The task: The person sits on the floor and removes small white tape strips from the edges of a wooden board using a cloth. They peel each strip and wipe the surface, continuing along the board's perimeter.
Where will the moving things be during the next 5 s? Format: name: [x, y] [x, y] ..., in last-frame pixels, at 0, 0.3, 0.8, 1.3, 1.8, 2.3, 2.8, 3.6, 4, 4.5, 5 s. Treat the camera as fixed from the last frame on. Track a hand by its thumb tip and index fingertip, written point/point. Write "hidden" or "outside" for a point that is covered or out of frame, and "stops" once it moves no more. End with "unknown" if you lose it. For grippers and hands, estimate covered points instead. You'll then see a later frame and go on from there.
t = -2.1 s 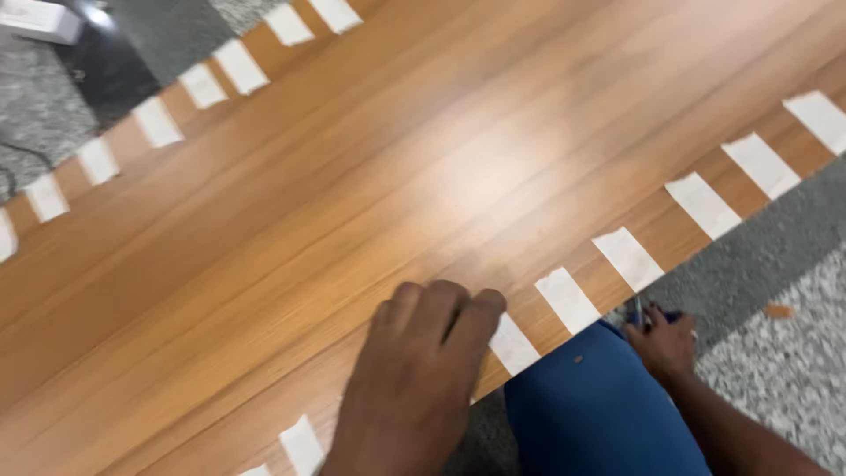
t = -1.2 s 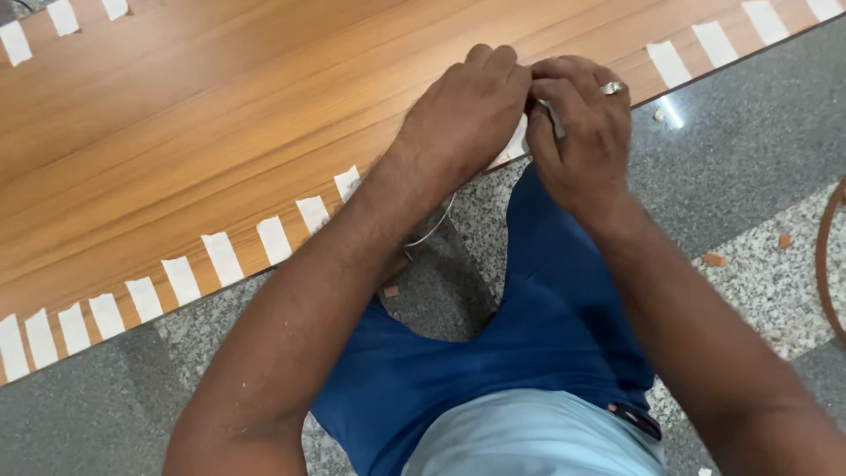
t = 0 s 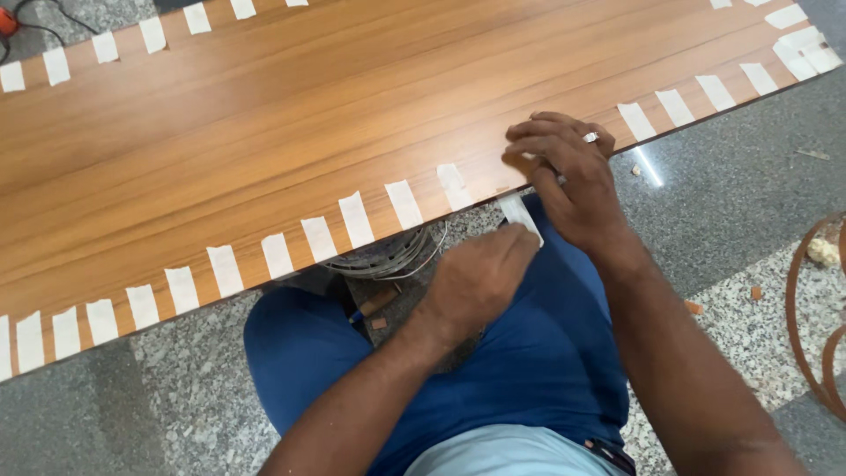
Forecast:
white tape strip: [518, 216] [517, 214] [496, 204] [494, 237] [477, 252] [514, 250] [488, 240] [465, 269] [463, 262] [454, 266] [453, 254]
white tape strip: [455, 186] [455, 186] [455, 186] [467, 169] [480, 278] hidden hidden hidden hidden hidden hidden
white tape strip: [403, 204] [403, 204] [403, 204] [403, 204] [403, 204] [403, 204] [403, 204] [403, 204] [403, 204] [418, 194] [427, 235]
left hand: [530, 256]/[530, 244] [517, 266]/[521, 245] [442, 176]/[432, 168] [451, 167]/[445, 167] [471, 285]/[471, 268] [499, 208]/[505, 229] [472, 215]/[485, 230] [385, 191]/[385, 179] [397, 187]/[391, 182] [415, 191]/[397, 174] [414, 258]/[416, 250]
right hand: [522, 163]/[511, 154] [543, 216]/[534, 211] [496, 181]/[485, 180] [487, 221]/[482, 218] [467, 250]/[452, 251] [525, 218]/[502, 246] [498, 225]/[482, 217] [458, 244]/[441, 229] [454, 224]/[450, 265] [431, 236]/[413, 223] [442, 220]/[423, 210]

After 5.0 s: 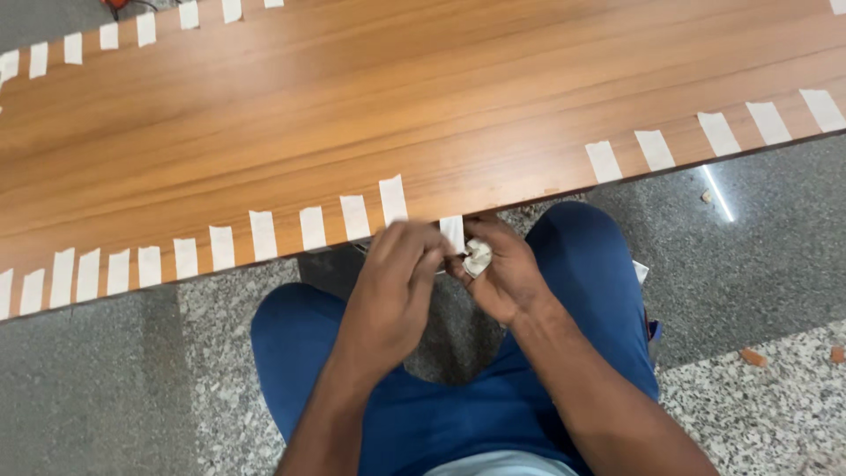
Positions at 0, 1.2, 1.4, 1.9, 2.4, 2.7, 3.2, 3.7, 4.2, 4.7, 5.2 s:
white tape strip: [477, 257] [462, 249] [460, 247] [455, 250] [476, 253] [473, 246] [488, 253] [471, 251] [511, 296] [465, 301] [464, 291]
white tape strip: [393, 200] [393, 200] [393, 200] [393, 200] [393, 200] [393, 200] [393, 200] [393, 200] [393, 200] [393, 200] [409, 218]
left hand: [436, 256]/[439, 248] [410, 233]/[419, 259] [406, 234]/[417, 252] [402, 233]/[412, 255] [389, 228]/[405, 254] [398, 225]/[415, 258] [406, 230]/[425, 253] [410, 233]/[422, 255] [402, 230]/[431, 258] [412, 201]/[422, 184] [398, 201]/[404, 184]
right hand: [472, 221]/[454, 209] [464, 204]/[462, 187] [466, 202]/[459, 198] [472, 200]/[450, 197] [479, 216]/[464, 214] [484, 199]/[465, 196] [489, 212]/[470, 211] [477, 215]/[459, 208] [519, 261]/[507, 271] [445, 271]/[438, 243] [445, 258]/[435, 239]

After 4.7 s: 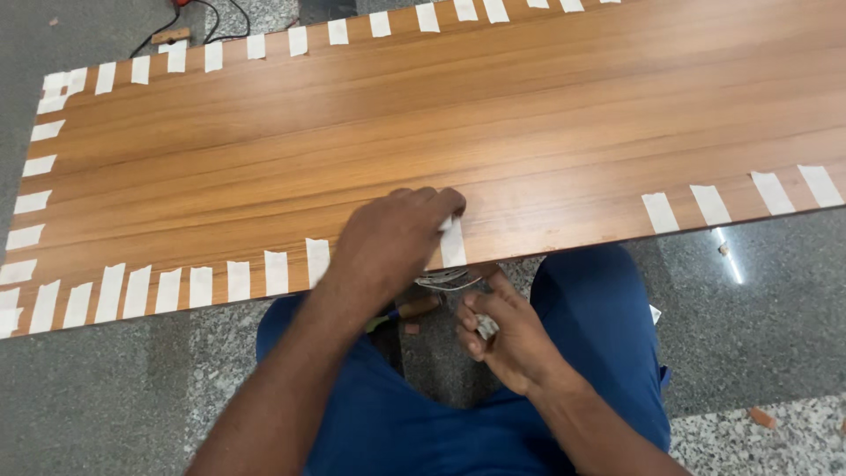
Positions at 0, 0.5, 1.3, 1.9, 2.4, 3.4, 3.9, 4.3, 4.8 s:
white tape strip: [485, 327] [487, 316] hidden hidden hidden [538, 287] [540, 286] [491, 330] [469, 301]
white tape strip: [452, 243] [443, 242] [455, 284] [474, 295] [492, 317] hidden hidden hidden hidden
left hand: [443, 224]/[453, 209] [429, 224]/[436, 208] [473, 345]/[455, 311] [410, 284]/[423, 313] [439, 297]/[434, 306] [444, 234]/[454, 227] [473, 270]/[480, 278] [486, 355]/[492, 352] [407, 253]/[404, 217]
right hand: [467, 295]/[461, 266] [471, 282]/[461, 263] [471, 298]/[457, 323] [480, 311]/[474, 313] [506, 330]/[487, 301] [545, 246]/[537, 276] [548, 244]/[538, 275] [485, 316]/[462, 304] [448, 289]/[437, 288]

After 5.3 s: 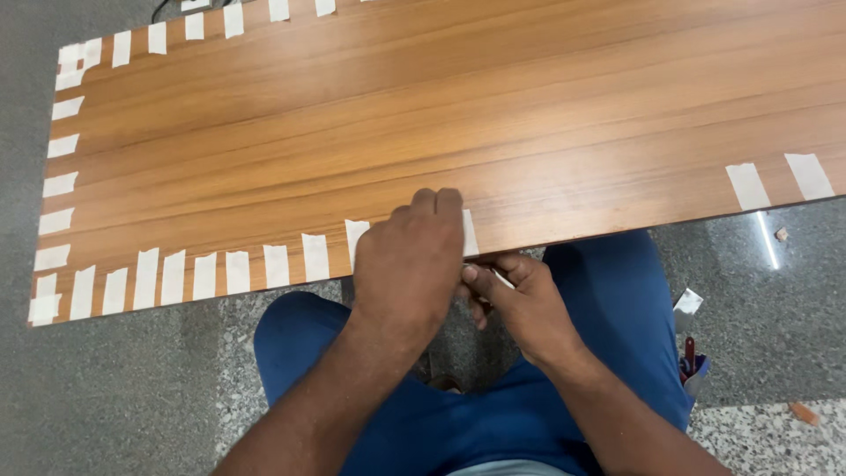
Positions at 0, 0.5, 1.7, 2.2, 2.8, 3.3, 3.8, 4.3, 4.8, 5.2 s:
white tape strip: [501, 279] hidden hidden [463, 325] [453, 292] [448, 303] [443, 314] [438, 325] [441, 306] [433, 303]
white tape strip: [469, 233] [460, 268] hidden hidden hidden hidden hidden hidden hidden hidden
white tape strip: [412, 255] [412, 255] [412, 255] [408, 242] [409, 286] [433, 285] hidden hidden hidden hidden
white tape strip: [356, 239] [356, 239] [356, 239] [356, 239] [356, 239] [356, 239] [356, 239] [347, 277] [350, 313] [362, 323]
left hand: [451, 250]/[439, 219] [460, 325]/[464, 293] [406, 235]/[407, 231] [414, 240]/[400, 227] [402, 328]/[414, 303] [357, 289]/[356, 272] [359, 231]/[356, 230] [362, 271]/[355, 265] [358, 329]/[361, 326] [362, 338]/[365, 342]
right hand: [469, 269]/[459, 275] [473, 279]/[462, 304] [496, 250]/[498, 233] [450, 306]/[431, 311] [423, 282]/[412, 303] [443, 290]/[439, 295] [491, 251]/[491, 246] [430, 311]/[421, 322] [421, 263]/[420, 292] [425, 265]/[411, 284]

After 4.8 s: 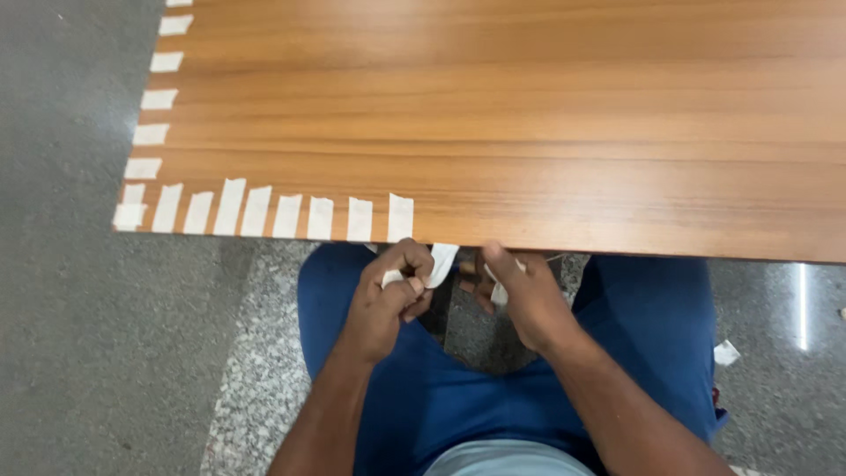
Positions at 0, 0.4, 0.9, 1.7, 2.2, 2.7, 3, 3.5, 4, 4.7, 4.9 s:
white tape strip: [498, 286] [495, 280] [508, 277] [530, 273] [523, 278] [528, 274] [520, 272] [496, 275] [482, 273] [465, 281] [458, 284]
white tape strip: [442, 264] [445, 278] [442, 267] [426, 262] [443, 256] [451, 262] [436, 274] [439, 278] [417, 261] hidden hidden
left hand: [419, 289]/[423, 287] [419, 298]/[420, 303] [431, 278]/[433, 265] [430, 233]/[444, 225] [448, 225]/[458, 218] [450, 231]/[476, 232] [447, 290]/[460, 282] [454, 292]/[449, 287] [397, 212]/[389, 198] stops
right hand: [489, 239]/[477, 268] [498, 241]/[474, 258] [468, 248]/[470, 250] [540, 232]/[519, 263] [514, 229]/[517, 227] [516, 227]/[514, 232] [522, 233]/[503, 243] [457, 277]/[455, 275] [443, 274]/[449, 287] [439, 264]/[429, 281] [433, 250]/[455, 284]

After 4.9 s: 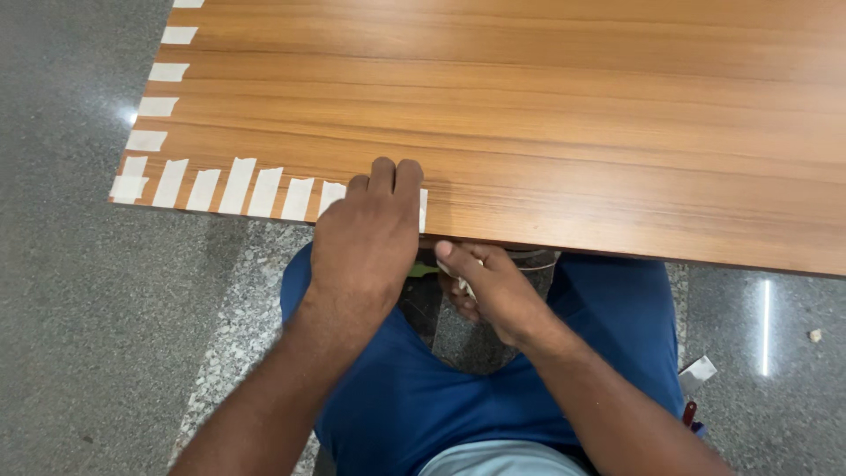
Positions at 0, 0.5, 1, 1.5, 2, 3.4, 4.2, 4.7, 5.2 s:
white tape strip: [463, 280] [469, 278] [474, 278] [476, 274] [470, 270] [463, 268] [465, 294] [458, 272] [446, 276]
white tape strip: [422, 210] [418, 213] [414, 252] [417, 232] [423, 266] [441, 279] hidden hidden hidden
white tape strip: [332, 196] [332, 196] [332, 196] [332, 196] [332, 196] [332, 196] [332, 196] [332, 196] [378, 238]
left hand: [408, 208]/[397, 191] [410, 207]/[405, 168] [403, 271]/[407, 259] [380, 211]/[439, 263] [426, 277]/[434, 303] [455, 294]/[416, 232] [386, 193]/[386, 181] [375, 188]/[371, 184] [364, 254]/[360, 244]
right hand: [440, 244]/[460, 280] [444, 235]/[448, 259] [451, 236]/[452, 263] [480, 224]/[455, 255] [475, 224]/[458, 249] [432, 279]/[429, 283] [438, 258]/[436, 249] [447, 221]/[444, 251] [412, 229]/[425, 255]

